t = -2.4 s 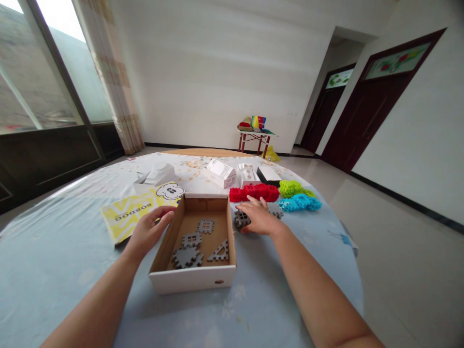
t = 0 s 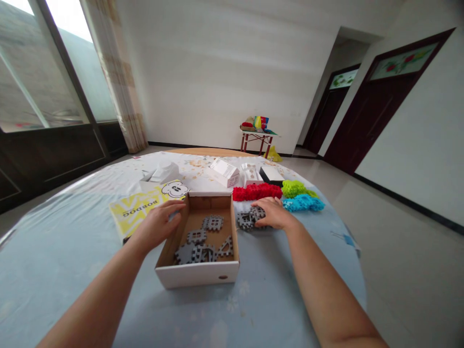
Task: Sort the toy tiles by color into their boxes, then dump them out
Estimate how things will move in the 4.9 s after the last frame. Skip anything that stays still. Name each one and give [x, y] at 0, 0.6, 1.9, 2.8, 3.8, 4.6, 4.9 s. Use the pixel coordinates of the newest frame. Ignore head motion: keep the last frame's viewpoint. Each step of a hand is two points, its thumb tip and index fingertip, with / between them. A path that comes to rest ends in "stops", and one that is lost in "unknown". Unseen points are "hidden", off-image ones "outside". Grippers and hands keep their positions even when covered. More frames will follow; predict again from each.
bunch of gray toy tiles: [257, 213] [260, 204] [209, 237] [209, 237] hidden hidden hidden
bunch of gray toy tiles: hidden [245, 221] [248, 216] [246, 198] [214, 237] [214, 237] hidden
gray gear-shaped tiles: hidden hidden hidden hidden hidden [278, 199] [251, 198]
left hand: [182, 215]/[188, 208] [182, 215]/[188, 208] [178, 224]/[181, 212] stops
right hand: [257, 226]/[252, 207] [257, 210]/[252, 198] [246, 224]/[243, 205] [238, 211]/[242, 186] [273, 208]/[276, 194] [275, 203]/[276, 191] [249, 208]/[247, 184]

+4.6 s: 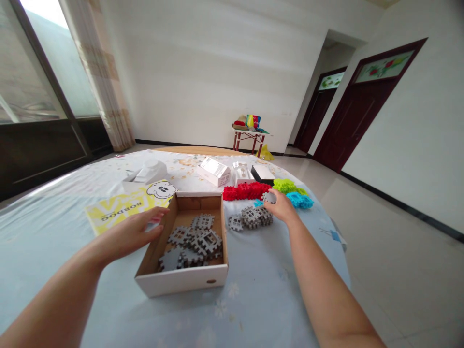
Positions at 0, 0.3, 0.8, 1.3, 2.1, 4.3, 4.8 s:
gray gear-shaped tiles: [269, 198] [241, 198] [207, 232] [207, 232] [207, 232] hidden hidden
bunch of gray toy tiles: hidden hidden hidden [263, 211] [264, 211] [209, 231] [209, 231]
right hand: [265, 202]/[267, 190] [238, 209]/[237, 184] [235, 210]/[233, 192] [264, 218]/[256, 200] [263, 220]/[261, 205] unknown

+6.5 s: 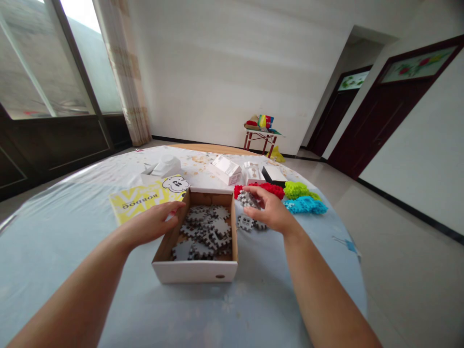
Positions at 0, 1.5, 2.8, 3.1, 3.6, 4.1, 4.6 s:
bunch of gray toy tiles: [249, 200] [209, 231] hidden hidden hidden hidden hidden
bunch of gray toy tiles: [245, 223] [245, 220] [215, 208] hidden hidden hidden hidden
stack of gray square tiles: hidden hidden [262, 224] [262, 221] [260, 220] [249, 199] [215, 229]
left hand: [176, 219]/[185, 208] [177, 219]/[186, 208] [186, 210]/[188, 206] [180, 207]/[184, 205] stops
right hand: [245, 211]/[243, 190] [248, 229]/[240, 212] [249, 212]/[246, 192] [264, 234]/[258, 208] [264, 231]/[256, 211] [247, 214]/[249, 188] [228, 230]/[225, 199]

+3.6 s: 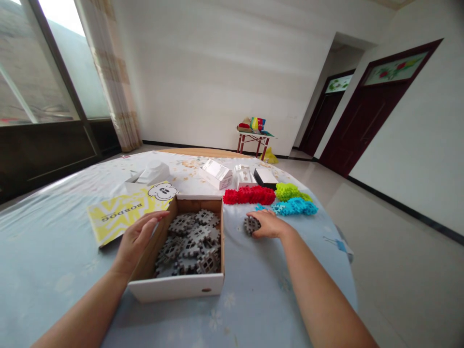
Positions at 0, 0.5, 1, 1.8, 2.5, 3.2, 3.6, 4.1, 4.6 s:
stack of gray square tiles: [252, 225] [238, 205] [202, 239] [202, 239] [202, 239] hidden hidden hidden hidden
gray toy tile: hidden hidden [263, 225] [265, 221] [241, 204] [205, 211] stops
right hand: [255, 236]/[247, 216] [234, 222]/[236, 194] [213, 240]/[210, 208] [263, 230]/[261, 215] [240, 215]/[237, 194] [236, 207]/[235, 197] [263, 221]/[264, 216] [262, 227]/[264, 217] [248, 231]/[252, 219]

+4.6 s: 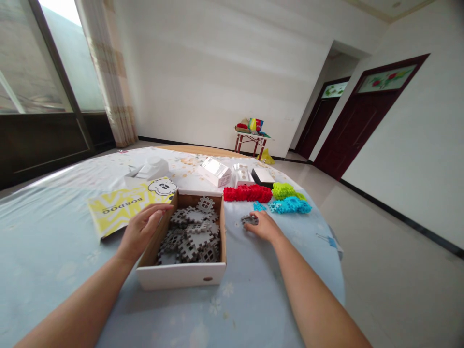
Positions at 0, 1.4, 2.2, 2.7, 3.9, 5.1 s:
cardboard shoebox: [187, 241] [187, 243] [185, 246] [208, 223] [204, 233] [204, 233]
yellow cartoon shoebox lid: [131, 205] [131, 205] [136, 200] [137, 194] [202, 196] [206, 213]
left hand: [162, 212]/[171, 209] [162, 211]/[172, 210] [135, 226]/[141, 208] [129, 212]/[135, 204] [179, 214]/[190, 204] [185, 223]/[190, 209]
right hand: [246, 226]/[249, 216] [220, 207]/[219, 196] [224, 233]/[222, 228] [217, 240]/[217, 233] [249, 193]/[242, 188] [243, 217]/[236, 203]

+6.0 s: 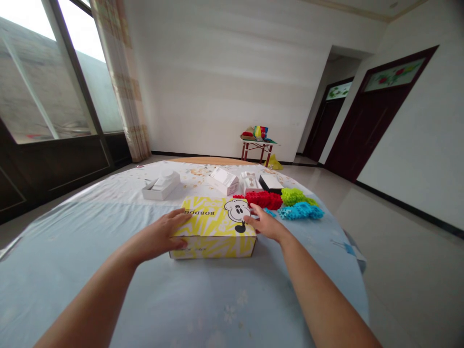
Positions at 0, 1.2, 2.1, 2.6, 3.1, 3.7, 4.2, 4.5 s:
cardboard shoebox: [213, 235] [200, 221] [197, 201] [196, 193] stops
yellow cartoon shoebox lid: [215, 217] [197, 205] [195, 189] [194, 182] stops
left hand: [185, 242]/[191, 216] [193, 214]/[176, 202] [190, 209]/[187, 194] [188, 199]/[183, 187] [184, 225]/[177, 210] [182, 222]/[174, 213] stops
right hand: [245, 217]/[248, 204] [225, 235]/[230, 210] [227, 236]/[229, 217] [227, 234]/[228, 219] [227, 234]/[225, 221] [229, 234]/[224, 225] [233, 233]/[227, 230] [245, 188]/[242, 185]

